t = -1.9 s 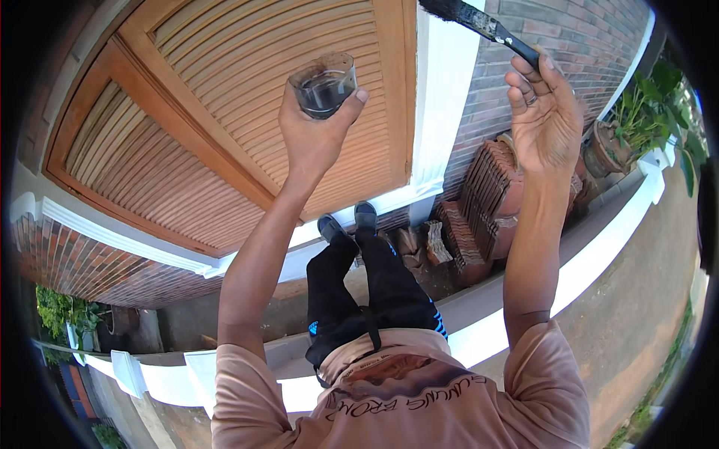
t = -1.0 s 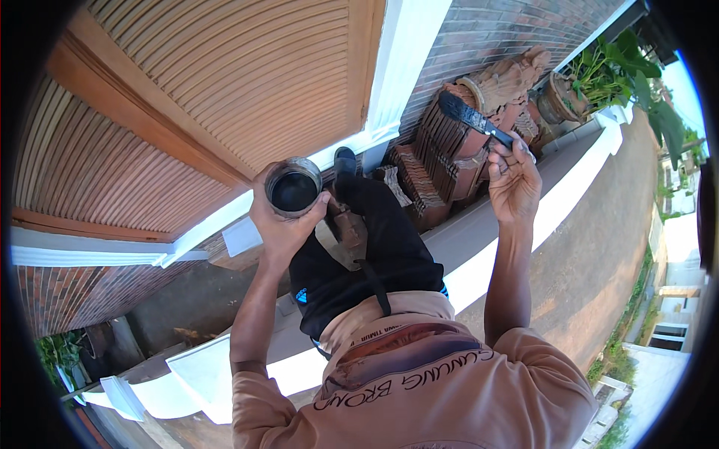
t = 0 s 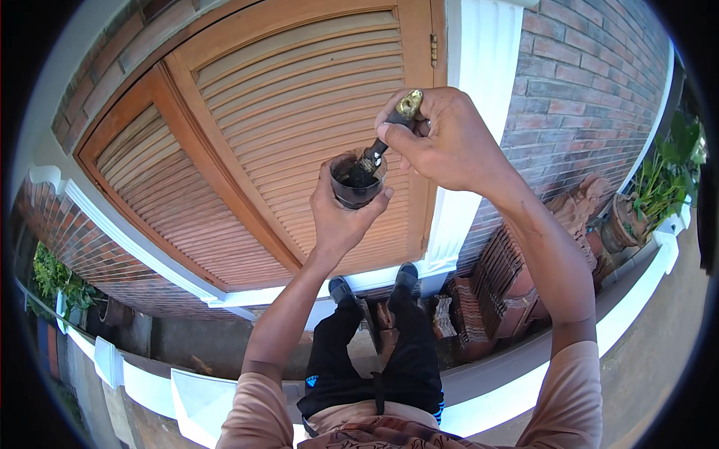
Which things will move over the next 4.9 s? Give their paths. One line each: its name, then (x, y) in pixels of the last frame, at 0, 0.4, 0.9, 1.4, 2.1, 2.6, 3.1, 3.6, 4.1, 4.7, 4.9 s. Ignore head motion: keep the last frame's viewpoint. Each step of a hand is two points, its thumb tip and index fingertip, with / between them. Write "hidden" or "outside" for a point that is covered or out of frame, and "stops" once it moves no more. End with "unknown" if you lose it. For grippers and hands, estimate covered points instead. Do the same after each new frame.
clear plastic cup of dark coating: (356, 180) (362, 148) (336, 72) outside outside outside outside outside outside outside outside
black-handled paintbrush: (385, 138) (401, 105) (348, 26) outside outside outside outside outside outside outside outside
left hand: (388, 190)/(356, 160) (394, 158)/(362, 131) (363, 81)/(338, 75) outside outside outside outside outside outside outside outside
right hand: (381, 127)/(389, 131) (399, 82)/(410, 90) (347, 11)/(353, 13) outside outside outside outside outside outside outside outside

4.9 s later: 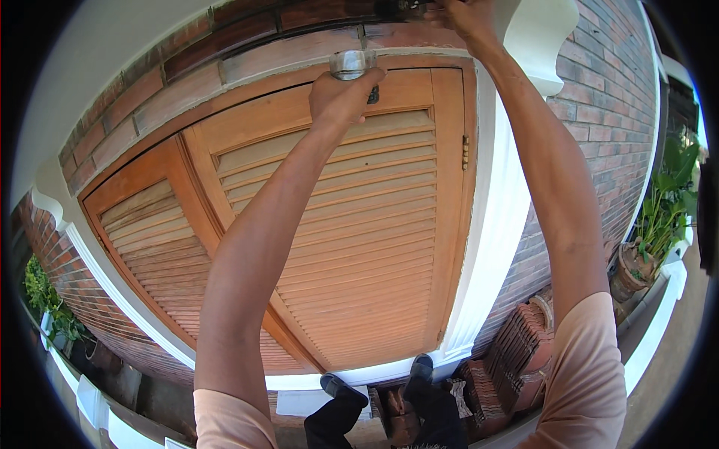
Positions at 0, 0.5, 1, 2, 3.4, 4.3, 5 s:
clear plastic cup of dark coating: (352, 65) (346, 66) (356, 56) (357, 56) (338, 69) (343, 78) (350, 64)
black-handled paintbrush: (418, 7) outside outside outside outside (466, 7) hidden
left hand: (386, 73)/(366, 84) (379, 73)/(360, 84) (389, 63)/(368, 75) (391, 62)/(368, 75) (372, 74)/(352, 84) (374, 82)/(355, 94) (386, 70)/(364, 78)
right hand: outside outside outside outside outside (471, 11)/(465, 7) outside

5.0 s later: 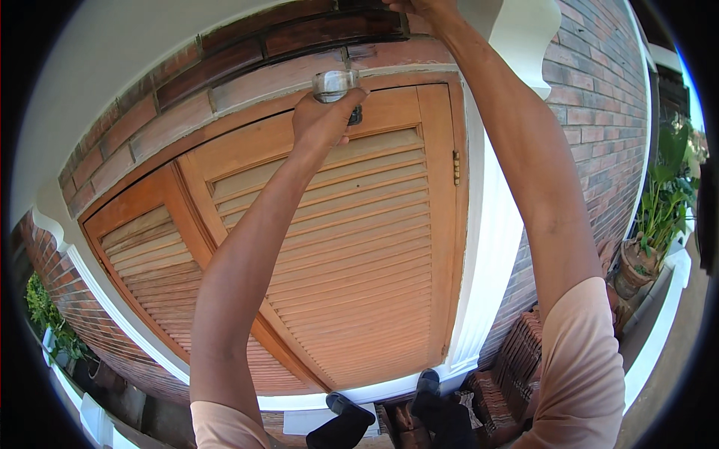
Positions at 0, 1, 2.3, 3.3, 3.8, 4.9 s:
clear plastic cup of dark coating: (335, 88) (342, 87) (337, 99) (328, 111) (333, 111) (326, 110)
left hand: (370, 91)/(350, 101) (376, 91)/(355, 100) (365, 105)/(356, 115) (356, 116)/(346, 125) (362, 115)/(348, 123) (354, 117)/(344, 124)

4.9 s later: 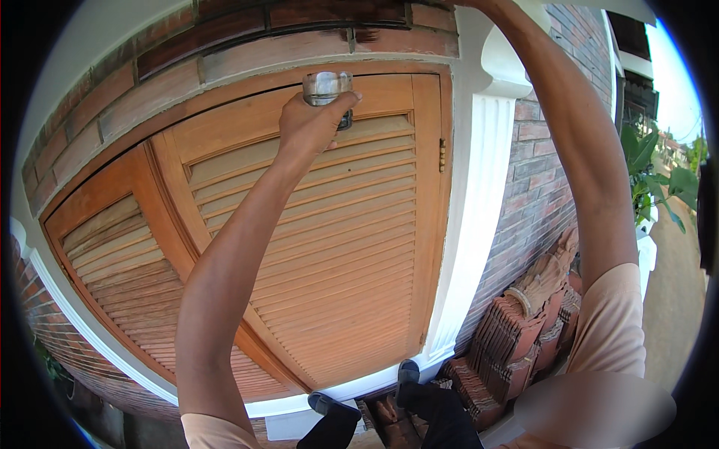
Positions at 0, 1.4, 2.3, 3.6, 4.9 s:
clear plastic cup of dark coating: (327, 89) (314, 90) (310, 94) (350, 95) (345, 106)
left hand: (358, 96)/(341, 105) (345, 97)/(330, 106) (343, 102)/(326, 110) (381, 100)/(359, 110) (378, 111)/(357, 118)

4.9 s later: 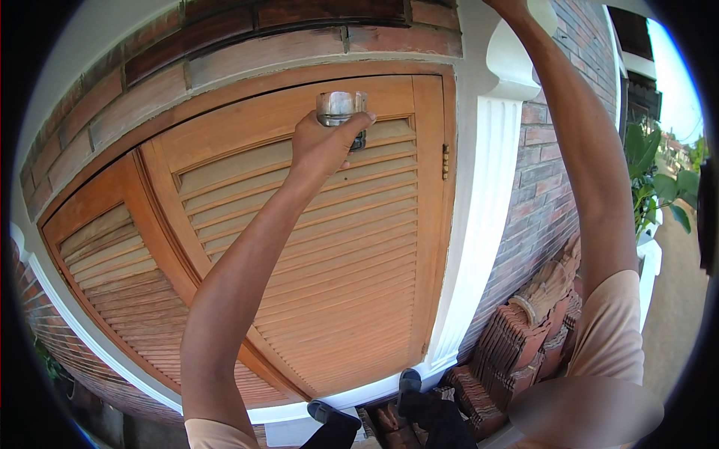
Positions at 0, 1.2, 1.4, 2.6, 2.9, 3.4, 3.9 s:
clear plastic cup of dark coating: (340, 110) (343, 107) (344, 108) (321, 109) (324, 107) (314, 108) (305, 108)
left hand: (375, 115)/(354, 123) (375, 114)/(359, 122) (377, 115)/(361, 122) (357, 113)/(338, 122) (359, 112)/(337, 120) (348, 112)/(328, 126) (338, 112)/(320, 125)

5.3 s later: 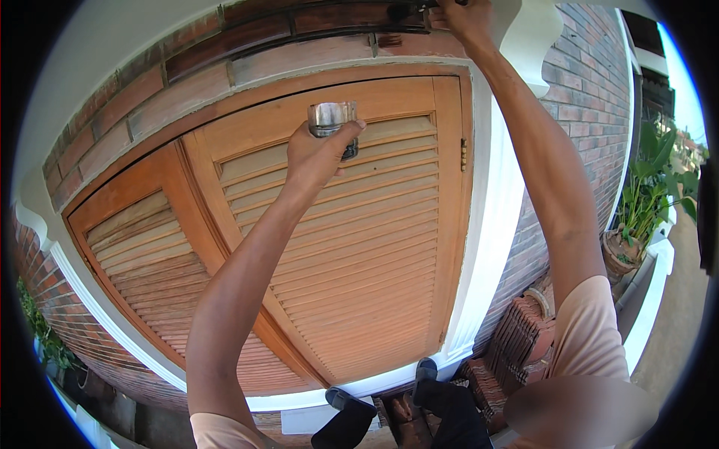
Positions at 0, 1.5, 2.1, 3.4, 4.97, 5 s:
clear plastic cup of dark coating: (333, 120) (329, 120) (344, 118) (364, 117) (311, 129) (309, 130)
black-handled paintbrush: (431, 4) (435, 9) (464, 13) (440, 22) (374, 21) (389, 20)
left hand: (363, 122)/(346, 132) (359, 122)/(342, 128) (374, 119)/(354, 125) (396, 119)/(374, 126) (341, 131)/(326, 135) (340, 131)/(325, 135)
right hand: outside outside/(439, 3) (468, 13)/(467, 9) (449, 25)/(442, 18) (380, 4)/(377, 7) (396, 2)/(392, 5)

